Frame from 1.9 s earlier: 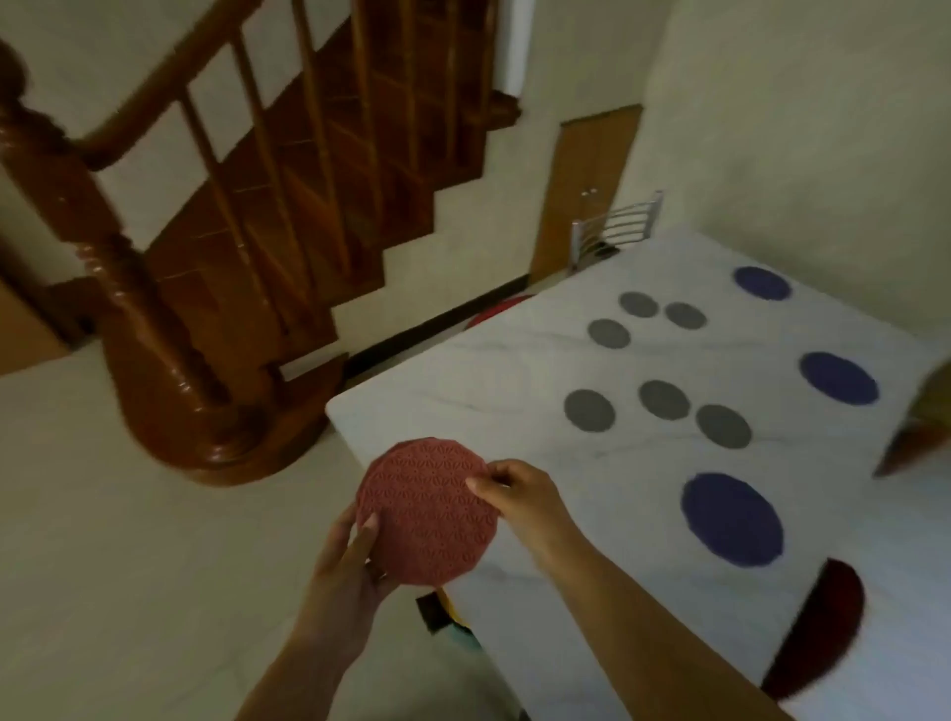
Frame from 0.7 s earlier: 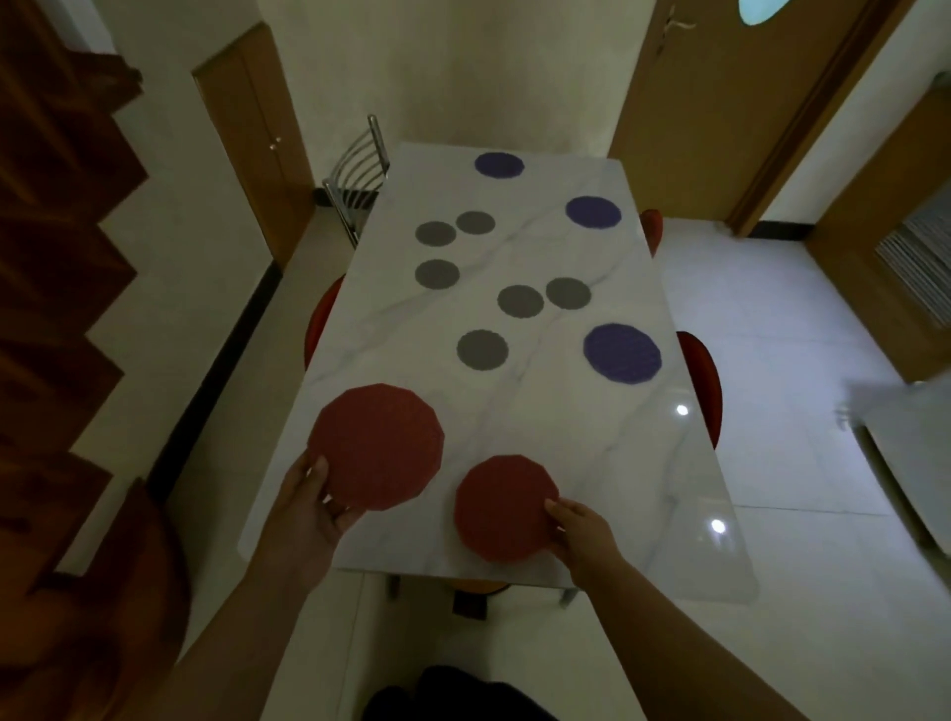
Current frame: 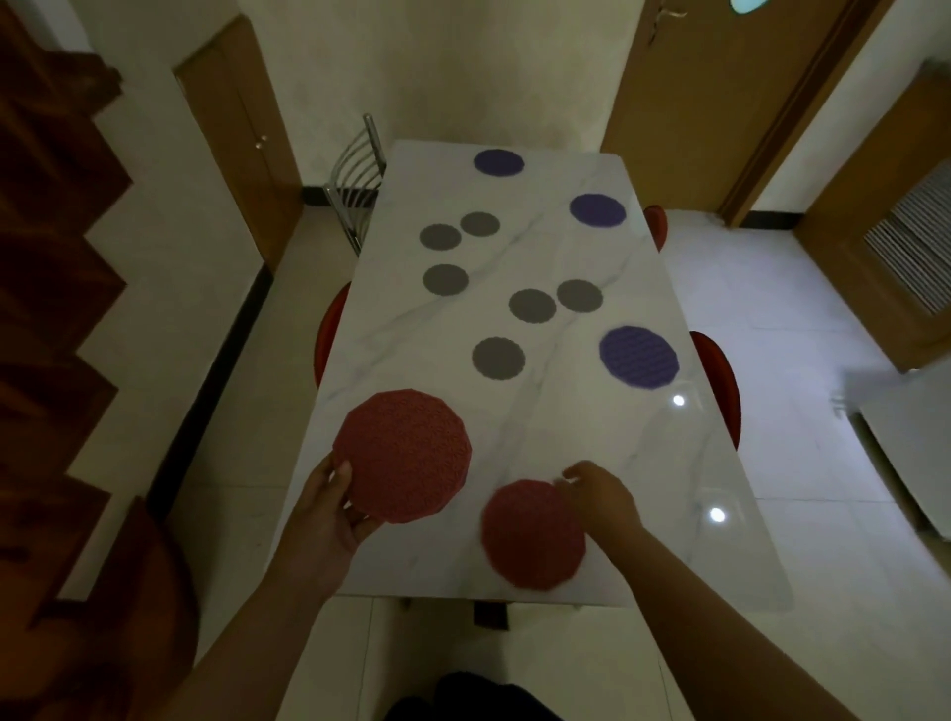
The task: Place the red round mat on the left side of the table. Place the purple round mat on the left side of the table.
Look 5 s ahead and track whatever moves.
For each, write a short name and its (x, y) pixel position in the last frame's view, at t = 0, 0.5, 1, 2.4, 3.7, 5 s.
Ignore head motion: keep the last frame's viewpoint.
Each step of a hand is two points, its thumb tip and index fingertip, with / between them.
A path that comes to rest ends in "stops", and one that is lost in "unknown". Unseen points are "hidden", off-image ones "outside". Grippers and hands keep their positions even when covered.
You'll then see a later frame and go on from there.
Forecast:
red round mat: (401, 455) (291, 436) (215, 370) (378, 340) (392, 323) (392, 323)
purple round mat: hidden hidden hidden (405, 216) (399, 190) (407, 185)
left hand: (349, 464)/(357, 441) (220, 443)/(231, 423) (150, 352)/(175, 339) (399, 194)/(415, 201) (391, 171)/(404, 175) (407, 171)/(408, 175)
right hand: (553, 479)/(563, 474) (315, 415)/(344, 382) (229, 350)/(250, 345) (365, 356)/(370, 360) (410, 240)/(426, 251) (403, 204)/(412, 214)

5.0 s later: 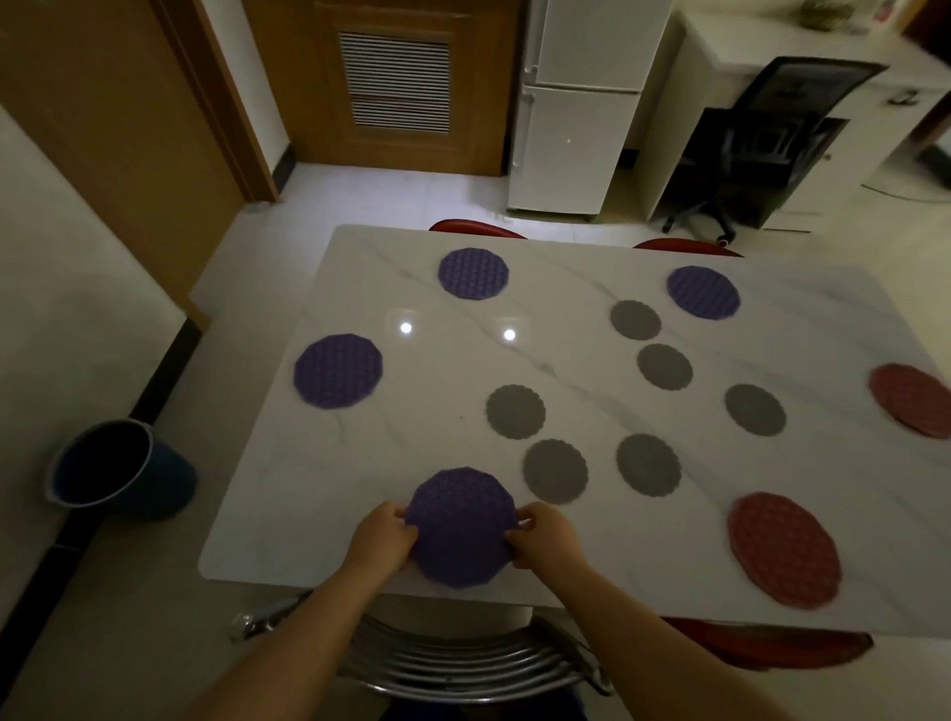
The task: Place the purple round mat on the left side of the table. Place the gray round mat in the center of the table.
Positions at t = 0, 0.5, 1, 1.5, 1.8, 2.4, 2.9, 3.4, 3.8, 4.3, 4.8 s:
gray scalloped round mat: (516, 410) (516, 410) (516, 410) (516, 410) (516, 410) (513, 414) (518, 417) (550, 436) (543, 452) (520, 460) (518, 462)
left hand: (411, 529)/(420, 527) (411, 542)/(420, 543) (411, 542)/(409, 530) (478, 490)/(477, 471) (497, 489)/(488, 472) (475, 478)/(472, 461) (470, 467)/(470, 449) (484, 428)/(510, 425) (515, 462)/(518, 441) (494, 472)/(495, 450) (493, 474)/(492, 455)
right hand: (509, 534)/(512, 520) (493, 542)/(496, 540) (495, 538)/(505, 513) (577, 443)/(581, 429) (534, 413)/(537, 396) (525, 418)/(527, 386) (532, 404)/(535, 391) (572, 419)/(565, 413) (564, 430)/(558, 423) (561, 484)/(559, 434) (559, 493)/(558, 438)

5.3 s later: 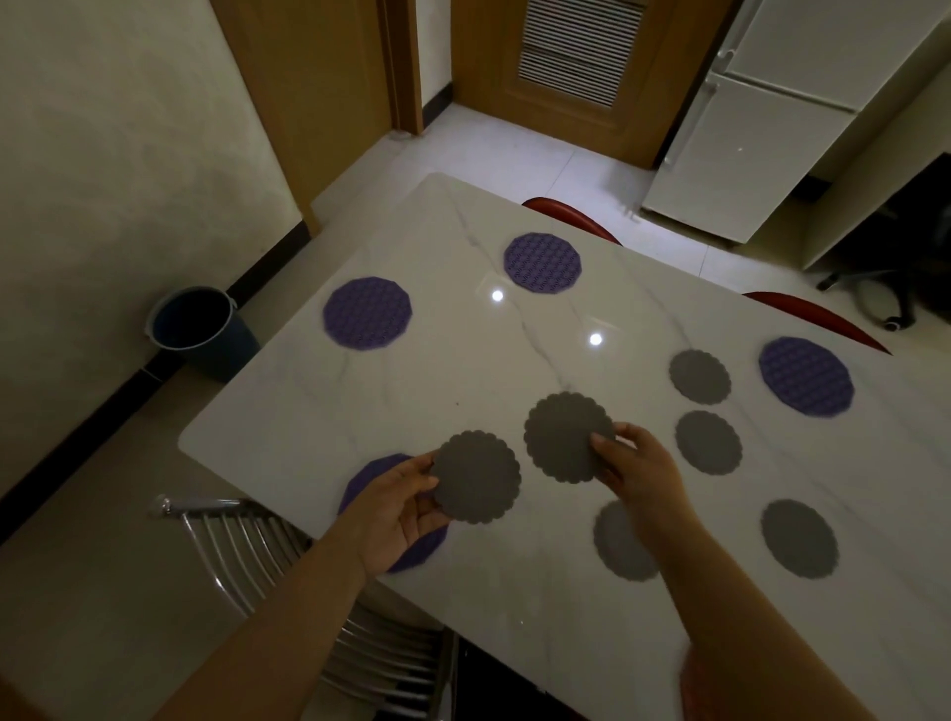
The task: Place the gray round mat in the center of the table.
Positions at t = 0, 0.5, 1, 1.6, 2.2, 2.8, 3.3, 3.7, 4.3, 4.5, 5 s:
gray scalloped round mat: (569, 437) (501, 490) (506, 496) (527, 499) (571, 505) hidden hidden hidden hidden hidden hidden
gray scalloped round mat: (627, 540) (627, 540) (627, 540) (631, 540) (658, 499) (613, 523) (614, 511) (626, 451) (638, 448) (645, 454) hidden
gray scalloped round mat: (709, 442) (709, 442) (709, 442) (709, 442) (709, 442) (709, 442) (709, 442) (705, 439) (725, 446) (720, 440) (686, 486)
left hand: (438, 479)/(456, 456) (459, 485)/(479, 465) (470, 494)/(483, 470) (486, 497)/(502, 470) (529, 502)/(544, 476) (578, 517)/(593, 490) (575, 504)/(592, 480) (591, 448)/(606, 425) (607, 445)/(619, 424) (617, 451)/(630, 430) (655, 476)/(668, 456)
right hand: (590, 436)/(595, 430) (526, 474)/(539, 465) (526, 480)/(536, 456) (609, 555)/(657, 511) (697, 503)/(692, 494) (650, 522)/(650, 499) (688, 486)/(694, 477) (696, 451)/(736, 438) (754, 450)/(753, 442) (759, 452)/(760, 445) (722, 494)/(720, 479)

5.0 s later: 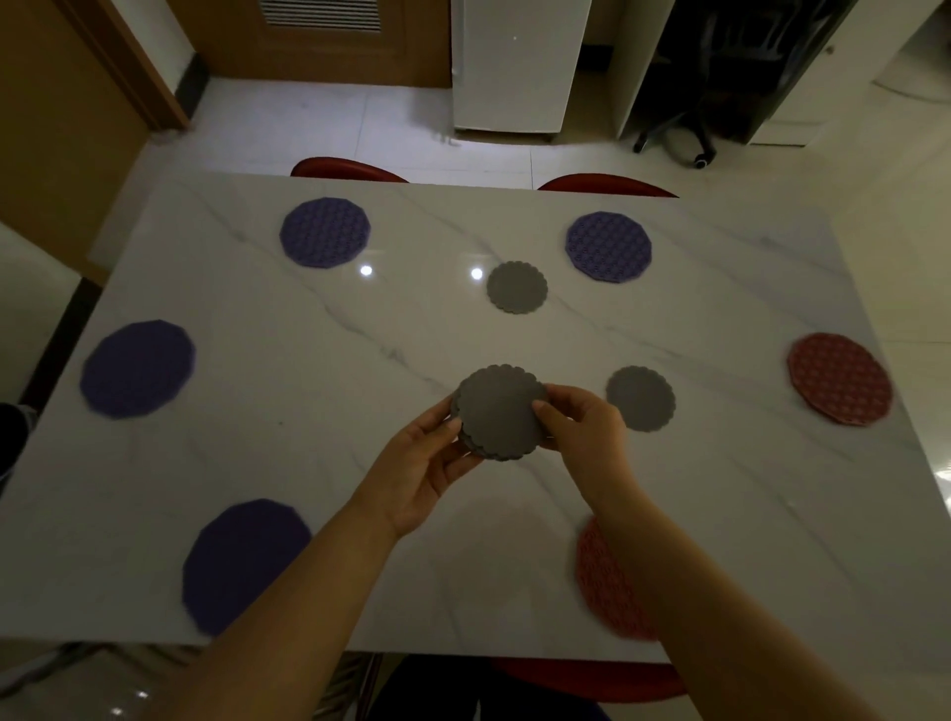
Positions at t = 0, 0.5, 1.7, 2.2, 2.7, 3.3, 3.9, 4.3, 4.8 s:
gray scalloped round mat: (640, 398) (640, 398) (597, 376) (511, 408) (505, 417) (447, 364) (446, 372) (423, 387) hidden
gray scalloped round mat: (517, 287) (517, 287) (517, 287) (517, 287) (517, 287) (514, 286) (507, 303) (469, 377) (481, 435)
left hand: (463, 417)/(473, 390) (473, 431)/(485, 405) (476, 408)/(483, 380) (472, 419)/(482, 391) (470, 424)/(480, 401) (418, 376)/(423, 354) (418, 384)/(424, 364) (419, 393)/(426, 369) (430, 435)/(448, 406)
right hand: (537, 402)/(533, 387) (544, 416)/(545, 393) (628, 373)/(623, 372) (544, 383)/(543, 372) (532, 394)/(535, 376) (523, 298)/(536, 280) (535, 291)/(533, 280) (502, 362)/(494, 347) (512, 420)/(524, 391)

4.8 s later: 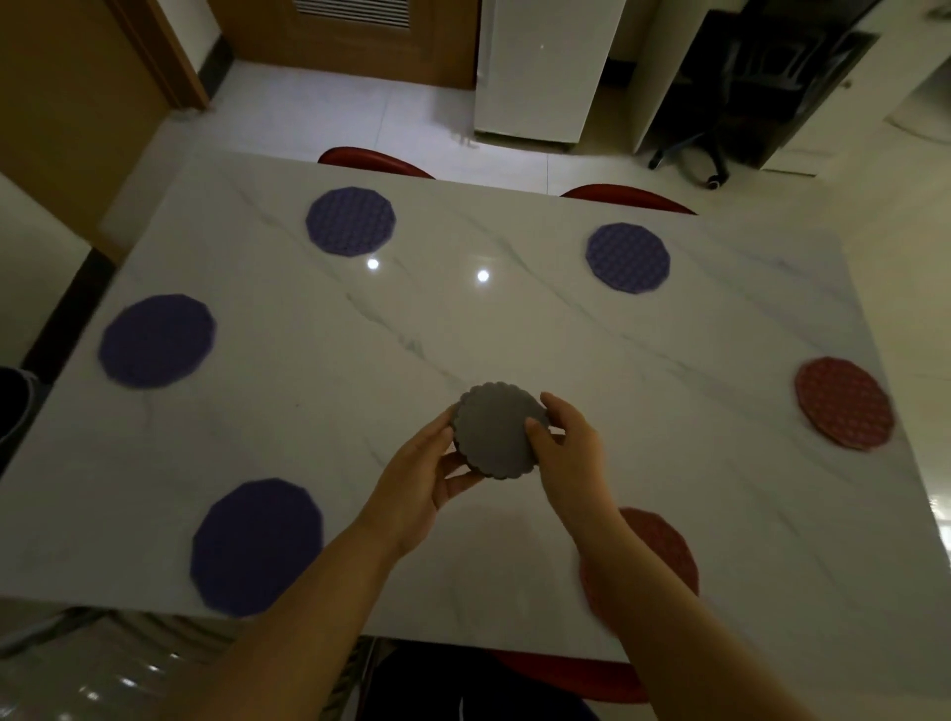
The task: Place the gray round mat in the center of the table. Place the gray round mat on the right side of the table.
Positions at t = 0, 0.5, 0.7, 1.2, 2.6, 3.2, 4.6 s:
gray scalloped round mat: hidden hidden hidden hidden (391, 522) (222, 503) (508, 549)
gray scalloped round mat: (499, 430) (506, 461) (509, 466) (508, 464) (425, 489) (385, 521) (376, 562)
left hand: (452, 425)/(471, 399) (482, 455)/(476, 420) (490, 458)/(479, 418) (468, 448)/(477, 425) (366, 514)/(381, 483) (157, 535)/(180, 500) (472, 548)/(477, 512)
right hand: (532, 417)/(544, 391) (537, 452)/(542, 425) (540, 457)/(543, 421) (541, 455)/(540, 421) (462, 464)/(468, 459) (407, 510)/(416, 503) (551, 554)/(565, 537)

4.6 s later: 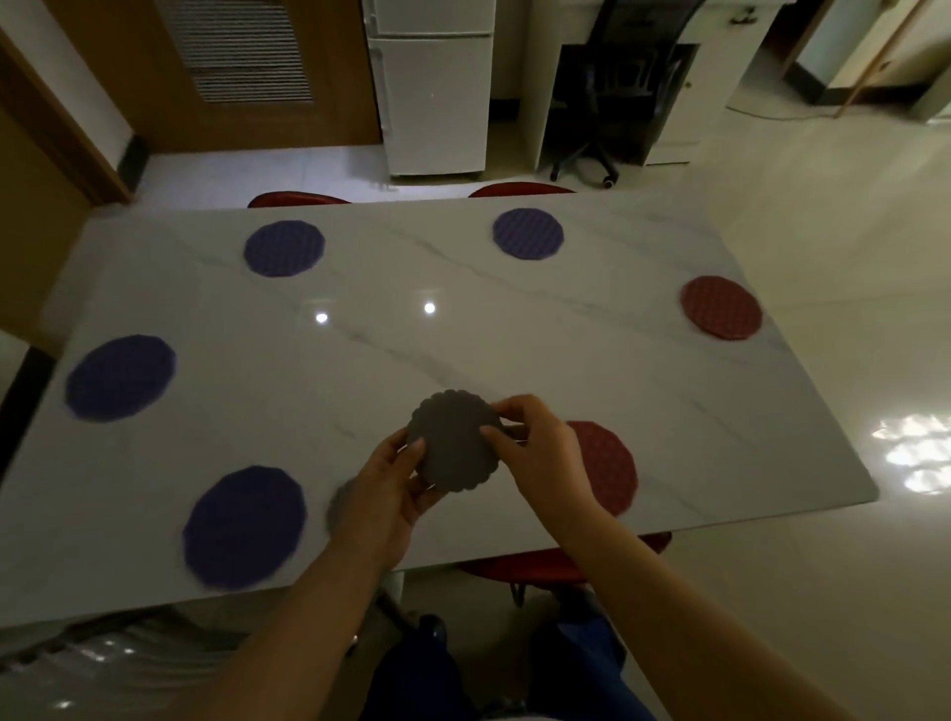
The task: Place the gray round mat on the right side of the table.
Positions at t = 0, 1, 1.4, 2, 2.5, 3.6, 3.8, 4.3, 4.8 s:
gray scalloped round mat: hidden hidden hidden hidden hidden (726, 287) (728, 288) (734, 262) (692, 174)
gray scalloped round mat: hidden (608, 420) (619, 417) (746, 378) (917, 347) (732, 225) (720, 238) stops
gray scalloped round mat: (453, 440) (676, 463) stops
left hand: (422, 442)/(425, 423) (560, 429)/(556, 416) (571, 422)/(572, 409) (699, 382)/(685, 374) (852, 359)/(819, 354) (737, 291)/(705, 303) (742, 296)/(714, 303) (748, 268)/(725, 275) (698, 181)/(683, 189)
right hand: (483, 427)/(490, 410) (697, 446)/(695, 451) (711, 443)/(706, 432) (746, 375)/(735, 349) (883, 336)/(889, 330) (711, 222)/(708, 224) (700, 234)/(694, 236) (687, 212)/(673, 215) (695, 156)/(667, 163)

